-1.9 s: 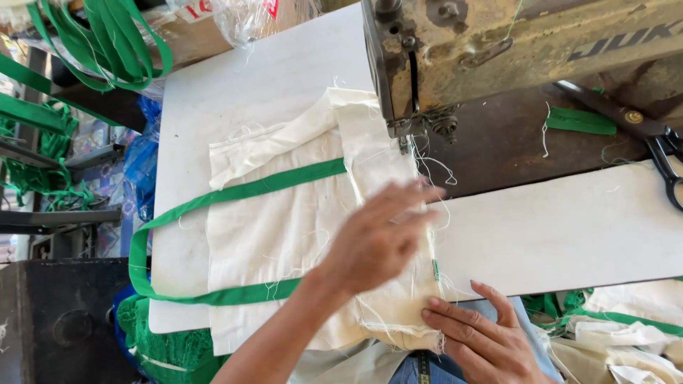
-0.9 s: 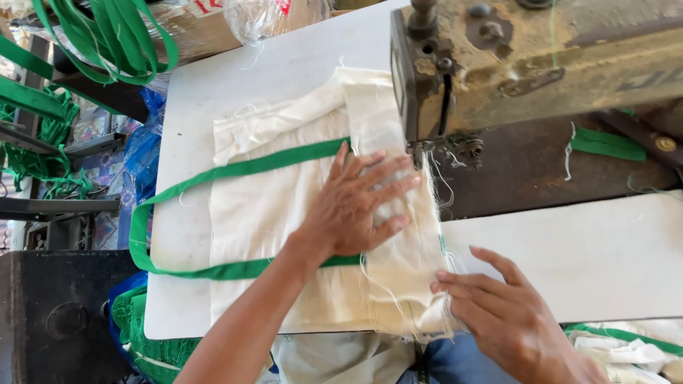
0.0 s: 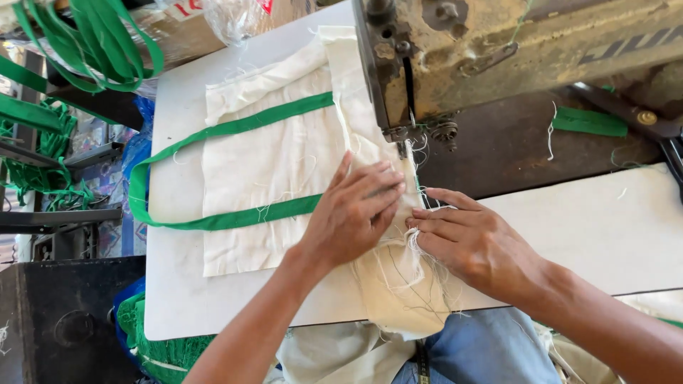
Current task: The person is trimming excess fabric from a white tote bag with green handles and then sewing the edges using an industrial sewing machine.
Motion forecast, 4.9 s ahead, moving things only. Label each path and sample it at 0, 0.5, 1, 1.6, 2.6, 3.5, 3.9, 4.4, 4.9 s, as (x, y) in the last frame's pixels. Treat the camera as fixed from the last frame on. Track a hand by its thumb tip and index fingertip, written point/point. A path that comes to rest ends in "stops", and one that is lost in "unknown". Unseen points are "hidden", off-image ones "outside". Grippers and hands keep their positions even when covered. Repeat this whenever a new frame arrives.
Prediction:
white tote bag with green handles: (312, 169) (315, 146) (313, 139) (321, 134) (328, 139) (328, 137) (326, 138) (323, 134) (320, 136)
left hand: (396, 201)/(405, 189) (401, 193)/(407, 178) (404, 199)/(408, 182) (395, 218)/(405, 207) (388, 211)/(392, 198) (388, 211)/(390, 200) (388, 211)/(391, 199) (414, 237)/(411, 211) (396, 247)/(411, 202)
right hand: (421, 238)/(425, 247) (411, 213)/(411, 215) (417, 190)/(416, 198) (425, 247)/(416, 202) (418, 248)/(428, 194) (416, 254)/(418, 192) (420, 255)/(422, 196) (428, 268)/(428, 204) (432, 275)/(427, 211)

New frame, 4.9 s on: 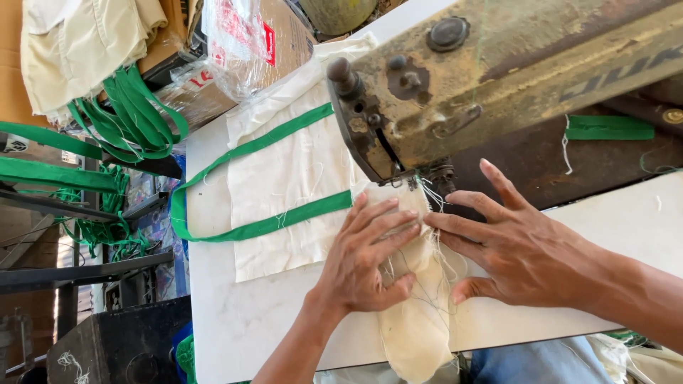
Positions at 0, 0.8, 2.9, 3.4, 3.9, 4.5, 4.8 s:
white tote bag with green handles: (322, 176) (313, 152) (312, 151) (323, 262) (368, 314) (365, 332) (361, 332)
left hand: (412, 274)/(420, 227) (395, 236)/(406, 193) (371, 208)/(370, 170) (326, 320)/(290, 299) (402, 263)/(377, 229) (358, 234)/(367, 230) (363, 253)/(363, 215)
right hand: (451, 300)/(439, 233) (438, 255)/(423, 195) unknown

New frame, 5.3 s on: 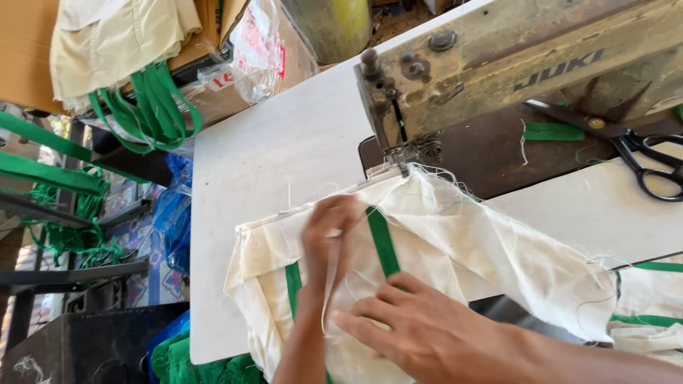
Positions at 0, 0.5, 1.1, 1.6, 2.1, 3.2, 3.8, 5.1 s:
white tote bag with green handles: (363, 279) (359, 284) (363, 281) (361, 290) (354, 280) (358, 283) (378, 289) (374, 292)
left hand: (349, 216)/(352, 214) (193, 221)/(196, 207) (370, 170)/(365, 165) (376, 213)/(366, 188) (410, 254)/(378, 198) (411, 258)/(384, 206) outside/(474, 376) (473, 383)/outside
right hand: (373, 341)/(346, 314) (616, 295)/(634, 287) (504, 377)/(498, 328) (477, 347)/(486, 307) (441, 221)/(451, 159) (472, 346)/(497, 305) (479, 378)/(472, 375) (464, 357)/(463, 352)

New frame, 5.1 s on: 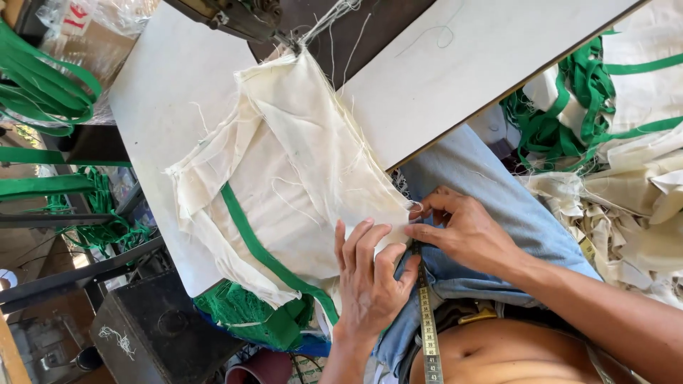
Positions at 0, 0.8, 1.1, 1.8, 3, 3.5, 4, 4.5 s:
white tote bag with green handles: (299, 192) (294, 191) (300, 198) (300, 200) (272, 215) (280, 210) (282, 217) (278, 210)
left hand: (414, 246)/(401, 249) (400, 244)/(406, 245) (413, 264)/(410, 255) (369, 282)/(364, 273) (384, 294)/(383, 275) (385, 286)/(390, 288) (398, 282)/(395, 278) (406, 286)/(400, 285)
right hand: (407, 225)/(411, 221) (420, 249)/(422, 229) (414, 241)/(416, 242) (470, 156)/(465, 153) (516, 208)/(518, 207) (408, 241)/(420, 229) (408, 271)/(406, 284) (429, 274)/(400, 286)

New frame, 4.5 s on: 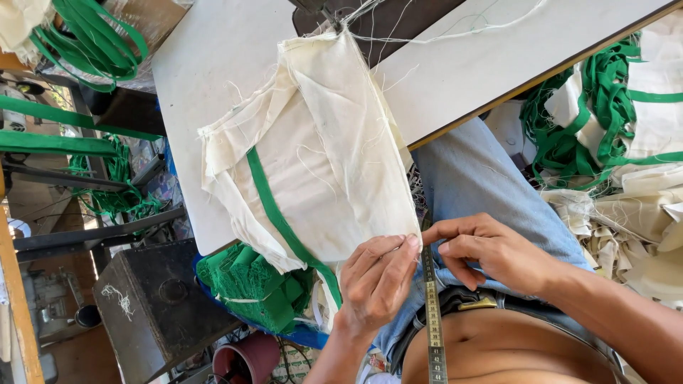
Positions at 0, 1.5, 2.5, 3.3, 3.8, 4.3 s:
white tote bag with green handles: (309, 165) (310, 167) (292, 169) (297, 162) (292, 161) (284, 148)
left hand: (419, 247)/(415, 241) (410, 250)/(391, 249) (383, 254)/(354, 250) (409, 237)/(395, 240) (422, 220)/(420, 215) (326, 68)/(331, 48)
right hand: (441, 244)/(411, 255) (422, 244)/(408, 191) (385, 151)/(378, 132) (403, 173)/(393, 136) (394, 168)/(381, 136) (381, 168)/(389, 138)

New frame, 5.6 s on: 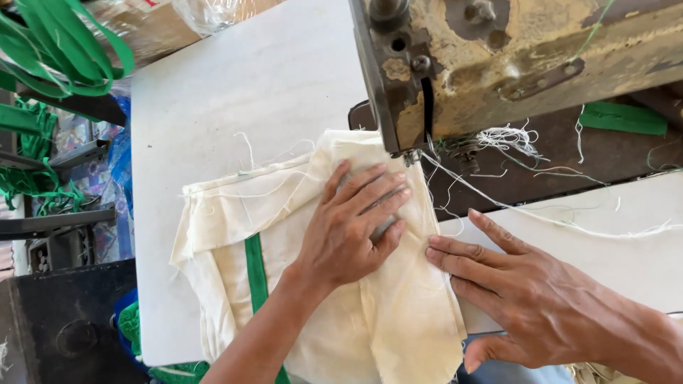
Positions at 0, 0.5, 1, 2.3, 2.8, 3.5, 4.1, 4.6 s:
white tote bag with green handles: (320, 261) (321, 246) (318, 232) (312, 198) (320, 221) (325, 228) (316, 215) (309, 220)
left hand: (400, 218)/(409, 194) (401, 207)/(407, 193) (399, 207)/(408, 182) (399, 208)/(409, 176) (431, 318)/(433, 301) (448, 318)/(443, 313) (420, 285)/(417, 270) (450, 339)/(434, 292)
right hand: (457, 368)/(442, 276) (443, 325)/(423, 226) (445, 306)/(421, 212) (456, 257)/(438, 187) (476, 376)/(454, 313) outside/(456, 317) outside/(452, 315) (459, 350)/(445, 334)

